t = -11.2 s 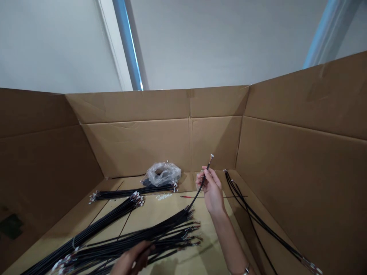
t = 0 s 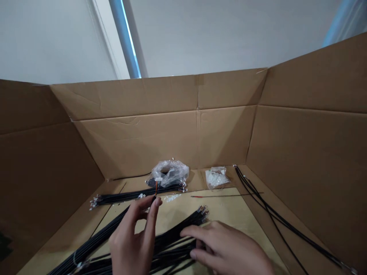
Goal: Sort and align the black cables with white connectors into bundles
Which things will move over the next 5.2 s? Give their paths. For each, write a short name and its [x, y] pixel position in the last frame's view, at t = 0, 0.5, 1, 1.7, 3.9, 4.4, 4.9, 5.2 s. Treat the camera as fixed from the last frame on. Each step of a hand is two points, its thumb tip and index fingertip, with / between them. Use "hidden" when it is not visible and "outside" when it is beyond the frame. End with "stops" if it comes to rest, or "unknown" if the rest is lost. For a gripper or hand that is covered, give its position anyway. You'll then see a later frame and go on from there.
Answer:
black cable with white connectors: [153, 203] [176, 216] [189, 210] [188, 195] [297, 257] [281, 233] stops
left hand: [159, 203]/[156, 202] [189, 223]/[186, 227] [207, 237]/[206, 240] [192, 195]/[189, 191] [190, 263]/[191, 253] [194, 243]/[197, 246] [191, 223]/[195, 221] [198, 230]/[202, 228]
right hand: [190, 256]/[176, 238] [204, 230]/[196, 216] [176, 240]/[168, 252] [181, 215]/[182, 222] [272, 189]/[270, 199] unknown

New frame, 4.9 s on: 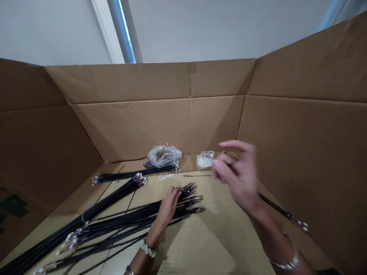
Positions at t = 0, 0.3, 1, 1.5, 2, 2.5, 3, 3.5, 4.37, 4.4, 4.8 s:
small white connector: hidden hidden [173, 174] [187, 160] [194, 168] [195, 191] [202, 202] hidden hidden hidden hidden
left hand: [180, 192]/[184, 192] [186, 198]/[189, 198] [186, 199]/[190, 202] [184, 192]/[186, 195] [178, 194]/[178, 198] [172, 196]/[174, 196] [169, 210]/[168, 211] [165, 220]/[162, 220] [166, 224]/[164, 219] [166, 223]/[164, 220] [165, 216]/[164, 217]

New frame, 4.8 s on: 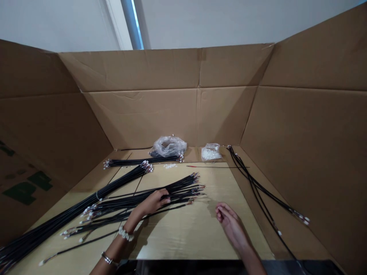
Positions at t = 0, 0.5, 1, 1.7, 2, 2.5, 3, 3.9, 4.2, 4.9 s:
left hand: [169, 200]/[168, 201] [172, 204]/[171, 201] [171, 210]/[172, 208] [170, 205]/[171, 203] [170, 205]/[171, 204] [170, 204]/[171, 201] [171, 199]/[173, 195] [174, 195]/[173, 193] [173, 199]/[173, 198] [175, 189]/[173, 188]

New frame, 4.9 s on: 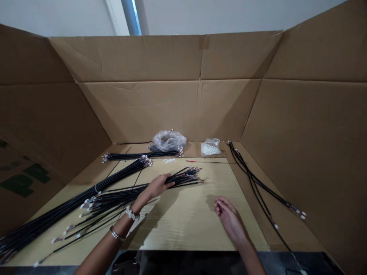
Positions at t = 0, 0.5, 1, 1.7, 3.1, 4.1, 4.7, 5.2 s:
loose bunch of black cables: [138, 193] [138, 194] [138, 193] [137, 193] [138, 191] [137, 189] [137, 187] [141, 186]

